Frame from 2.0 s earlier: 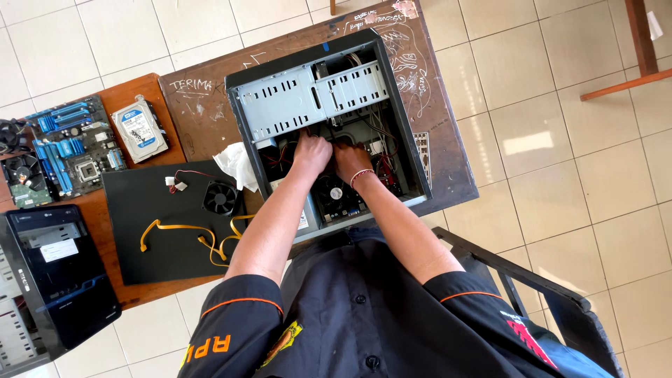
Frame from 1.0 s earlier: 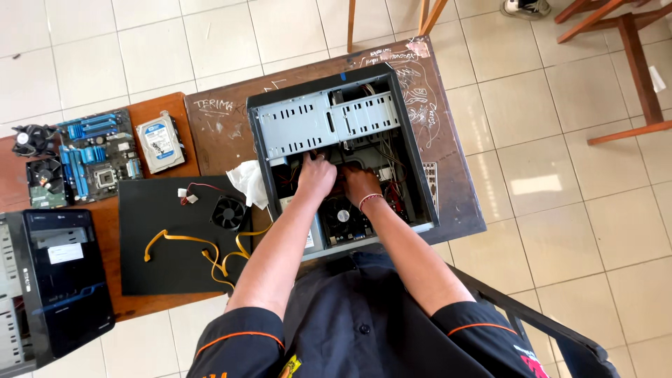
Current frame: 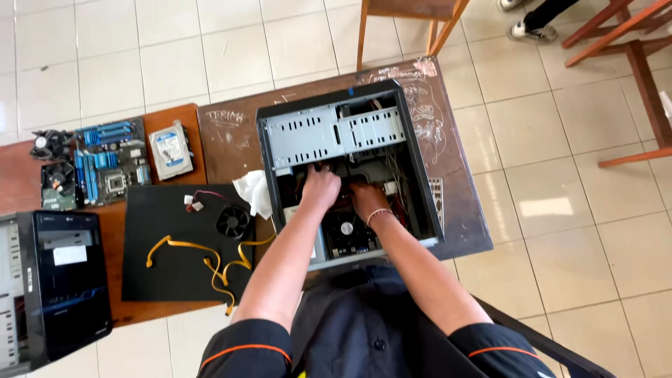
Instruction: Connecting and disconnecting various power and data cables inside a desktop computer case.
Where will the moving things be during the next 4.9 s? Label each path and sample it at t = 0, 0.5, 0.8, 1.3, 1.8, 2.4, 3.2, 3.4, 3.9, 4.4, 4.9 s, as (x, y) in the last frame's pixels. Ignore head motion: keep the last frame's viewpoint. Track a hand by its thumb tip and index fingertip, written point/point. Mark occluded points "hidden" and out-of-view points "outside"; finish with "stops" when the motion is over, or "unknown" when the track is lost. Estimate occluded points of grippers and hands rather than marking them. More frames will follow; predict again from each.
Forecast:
left hand: (331, 184)/(331, 189) (329, 186)/(330, 193) (328, 186)/(329, 193) (337, 188)/(334, 192) (336, 186)/(333, 194) (335, 189)/(335, 196) (337, 187)/(337, 197) (336, 189)/(335, 197) (339, 190)/(338, 195) (340, 194)/(335, 198) (338, 197)/(335, 198)

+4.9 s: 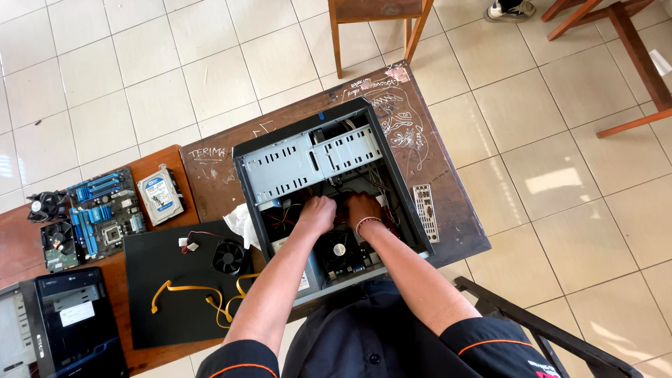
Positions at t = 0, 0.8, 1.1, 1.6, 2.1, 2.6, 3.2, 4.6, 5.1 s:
multicolored power cable bundle with connector: (340, 204) (338, 201) (324, 210) (319, 201) (320, 203) (320, 204) (320, 201) (324, 203) (318, 198)
left hand: (327, 218)/(324, 220) (322, 216)/(324, 219) (304, 207)/(319, 208) (303, 214)/(309, 219) (302, 224)/(304, 229) (301, 224)/(305, 228) (304, 221)/(308, 226) (294, 213)/(304, 203) (245, 272)/(252, 258)
right hand: (345, 211)/(344, 209) (343, 211)/(342, 204) (325, 224)/(328, 209) (321, 221)/(321, 214) (323, 220)/(324, 212) (325, 221)/(324, 212) (328, 221)/(322, 210) (329, 215)/(332, 207) (281, 249)/(293, 224)

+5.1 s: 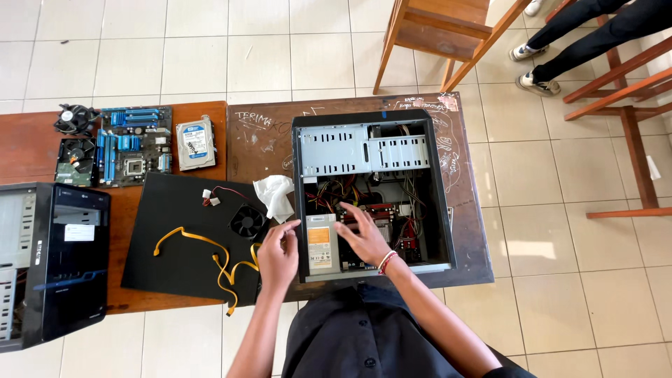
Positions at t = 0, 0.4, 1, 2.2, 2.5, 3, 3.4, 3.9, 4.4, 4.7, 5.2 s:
screwdriver with metal shaft: (287, 239) (287, 239) (287, 239) (287, 239) (287, 239) (287, 239) (287, 239) (287, 239) (287, 239) (287, 241) (267, 233)
left hand: (288, 235)/(299, 223) (291, 240)/(298, 223) (290, 238)/(299, 222) (334, 221)/(344, 213) (372, 228)/(373, 216) (371, 233)/(373, 223) (381, 220)/(379, 222) (246, 238)/(247, 238) (287, 246)/(285, 249) (290, 251)/(287, 249) (266, 242)/(272, 240)
right hand: (330, 222)/(339, 205) (325, 233)/(328, 210) (388, 225)/(382, 209) (424, 216)/(408, 210) (442, 216)/(422, 202) (446, 215)/(430, 201) (442, 217)/(427, 204) (347, 234)/(345, 218) (355, 236)/(353, 224) (356, 234)/(352, 225) (357, 232)/(354, 220)

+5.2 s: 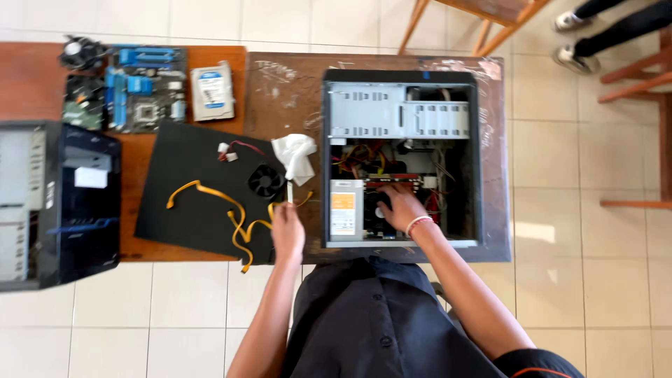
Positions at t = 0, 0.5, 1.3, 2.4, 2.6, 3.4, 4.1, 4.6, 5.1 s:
screwdriver with metal shaft: (290, 197) (356, 167) (367, 164) (361, 174) (367, 178) (361, 172) stops
left hand: (289, 206)/(294, 205) (350, 166)/(349, 170) (359, 167)/(356, 172) (355, 176)/(350, 177) (367, 174)/(360, 177) (358, 170)/(353, 174) stops

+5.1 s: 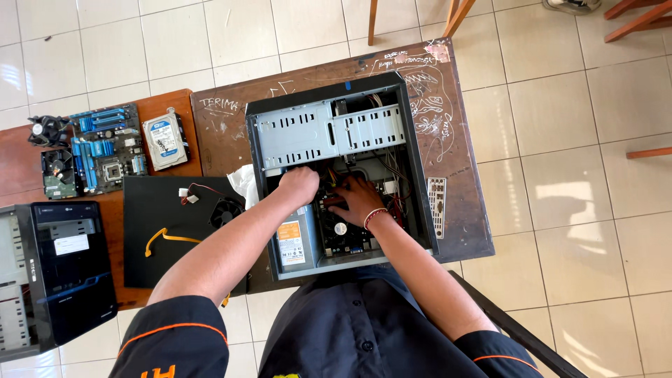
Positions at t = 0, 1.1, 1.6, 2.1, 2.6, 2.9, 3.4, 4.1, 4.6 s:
right hand: (330, 210)/(334, 193) (331, 211)/(333, 194) (330, 211)/(332, 193) (331, 210)/(332, 193) (331, 210)/(332, 194) (329, 217)/(322, 210) (331, 219)/(320, 202) (334, 218)/(319, 203) (339, 204)/(339, 193)

